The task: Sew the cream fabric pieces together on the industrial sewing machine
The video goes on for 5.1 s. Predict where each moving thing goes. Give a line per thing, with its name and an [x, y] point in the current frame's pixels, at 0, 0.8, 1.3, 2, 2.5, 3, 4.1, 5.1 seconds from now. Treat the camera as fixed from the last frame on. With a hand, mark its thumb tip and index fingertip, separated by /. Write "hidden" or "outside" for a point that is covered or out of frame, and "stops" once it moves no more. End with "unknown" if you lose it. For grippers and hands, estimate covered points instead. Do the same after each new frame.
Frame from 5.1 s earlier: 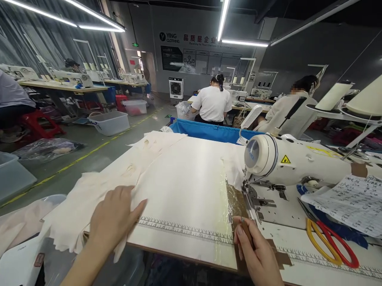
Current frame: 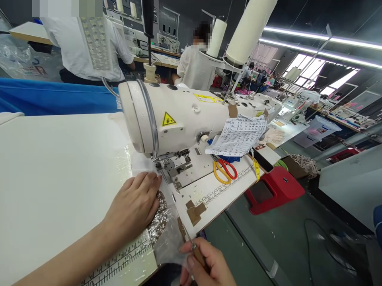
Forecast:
wooden-handled awl: [196, 251] [196, 240] [189, 224] [160, 263] [170, 186] [169, 184] [169, 184] [201, 253]
cream fabric piece: [168, 213] [168, 210] [168, 202] [157, 204] [152, 184] [152, 185] [157, 188] [175, 204]
left hand: [156, 193]/[161, 178] [160, 196]/[165, 182] [159, 194]/[164, 181] [152, 174]/[156, 177] [154, 174]/[155, 174] [157, 174]/[157, 173] [156, 173]/[153, 174] [152, 188]/[162, 181]
right hand: [190, 253]/[177, 254] [188, 240]/[179, 245] [180, 224]/[176, 229] [165, 266]/[146, 252] [174, 196]/[170, 190] [174, 195]/[169, 188] [172, 195]/[169, 187] [210, 260]/[194, 253]

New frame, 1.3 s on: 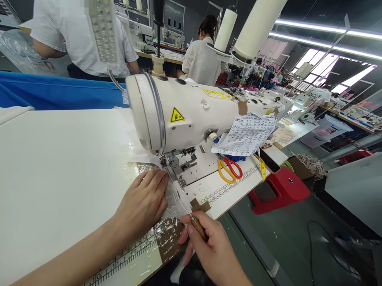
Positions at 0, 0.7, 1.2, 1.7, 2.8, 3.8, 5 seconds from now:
wooden-handled awl: [195, 222] [167, 260] [175, 183] [174, 181] [174, 181] [206, 251] [206, 232]
cream fabric piece: [173, 199] [162, 201] [157, 180] [157, 181] [163, 185] [180, 201] [184, 207]
left hand: [165, 191]/[169, 178] [158, 170]/[161, 173] [159, 171]/[160, 171] [162, 170]/[162, 170] [161, 169]/[158, 170] [158, 185]/[167, 178] [158, 184]/[167, 174]
right hand: [186, 222]/[181, 226] [172, 264]/[152, 249] [179, 193]/[175, 187] [179, 192]/[174, 185] [177, 193]/[174, 184] [214, 258]/[199, 251] [200, 236]/[191, 241]

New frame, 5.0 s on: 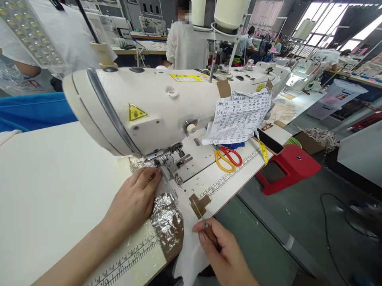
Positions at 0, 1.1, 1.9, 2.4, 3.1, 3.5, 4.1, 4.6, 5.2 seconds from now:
wooden-handled awl: [206, 226] [173, 198] [130, 252] [171, 181] [168, 180] stops
cream fabric piece: [182, 205] [165, 214] [150, 206] [155, 195] [154, 196] [154, 196] [154, 196] [156, 195] [155, 198]
left hand: [152, 186]/[161, 174] [151, 184]/[160, 178] [153, 174]/[156, 181] [153, 168]/[154, 171] [153, 168]/[153, 172] [154, 169]/[154, 170] [154, 168]/[153, 172] [154, 171]/[153, 168] [147, 172]/[154, 172]
right hand: [200, 232]/[193, 236] [179, 206]/[170, 199] [145, 246]/[126, 238] [175, 189]/[170, 181] stops

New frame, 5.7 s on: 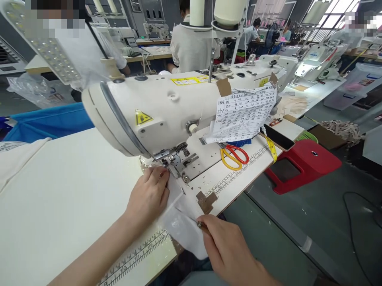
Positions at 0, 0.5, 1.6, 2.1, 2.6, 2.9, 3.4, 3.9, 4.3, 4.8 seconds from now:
wooden-handled awl: [199, 224] [200, 218] [188, 203] [182, 196] [185, 203] [206, 196] [208, 196] [208, 195] [207, 195] [182, 207]
cream fabric piece: [178, 213] [180, 212] [180, 203] [172, 195] [170, 187] [160, 175] [149, 170] [146, 169] [144, 166] [142, 162]
left hand: [164, 182]/[169, 173] [166, 191]/[169, 174] [172, 198]/[176, 180] [164, 187]/[168, 172] [171, 192]/[172, 177] [170, 193]/[173, 177] [171, 196]/[174, 179] [173, 197]/[174, 179] [172, 196]/[173, 177] [166, 187]/[169, 173]
right hand: [208, 232]/[195, 228] [210, 223]/[196, 214] [198, 211]/[188, 204] [191, 203]/[180, 198] [192, 212]/[183, 212] [204, 201]/[198, 204] [205, 199]/[199, 198] [205, 199]/[198, 198] [204, 199]/[198, 196] [179, 206]/[169, 202]

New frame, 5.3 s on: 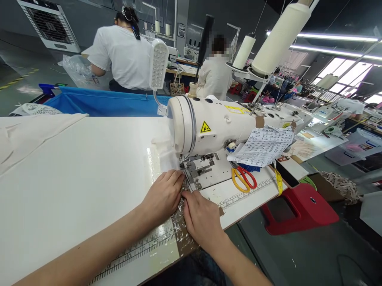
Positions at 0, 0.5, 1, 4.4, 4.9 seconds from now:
wooden-handled awl: [189, 191] [189, 187] [185, 199] hidden hidden
cream fabric piece: [168, 158] [168, 154] [157, 147] stops
cream fabric piece: hidden hidden outside [196, 215] [198, 213]
left hand: [179, 187]/[185, 176] [177, 181]/[183, 172] [61, 249]/[84, 229] [184, 193]/[188, 181] [184, 193]/[187, 181]
right hand: [187, 202]/[182, 196] [186, 201]/[181, 191] [186, 212]/[184, 191] unknown

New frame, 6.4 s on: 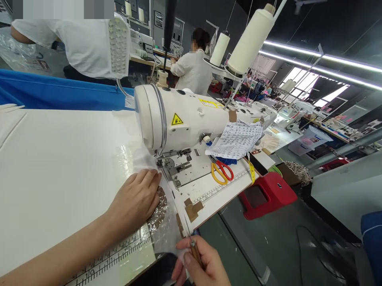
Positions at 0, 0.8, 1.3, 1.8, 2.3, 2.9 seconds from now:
wooden-handled awl: [193, 247] [194, 237] [197, 244] [187, 253] [177, 189] [169, 184]
cream fabric piece: [167, 208] [169, 207] [169, 202] [165, 212] [155, 183] [154, 181]
left hand: [157, 189]/[160, 175] [160, 190]/[164, 178] [158, 188]/[163, 176] [149, 171]/[156, 175] [154, 174]/[157, 173] [157, 175]/[157, 173]
right hand: [185, 248]/[176, 251] [186, 236]/[177, 239] [186, 246]/[177, 244] [176, 256]/[158, 247] [180, 196]/[175, 189] [171, 194]/[168, 187]

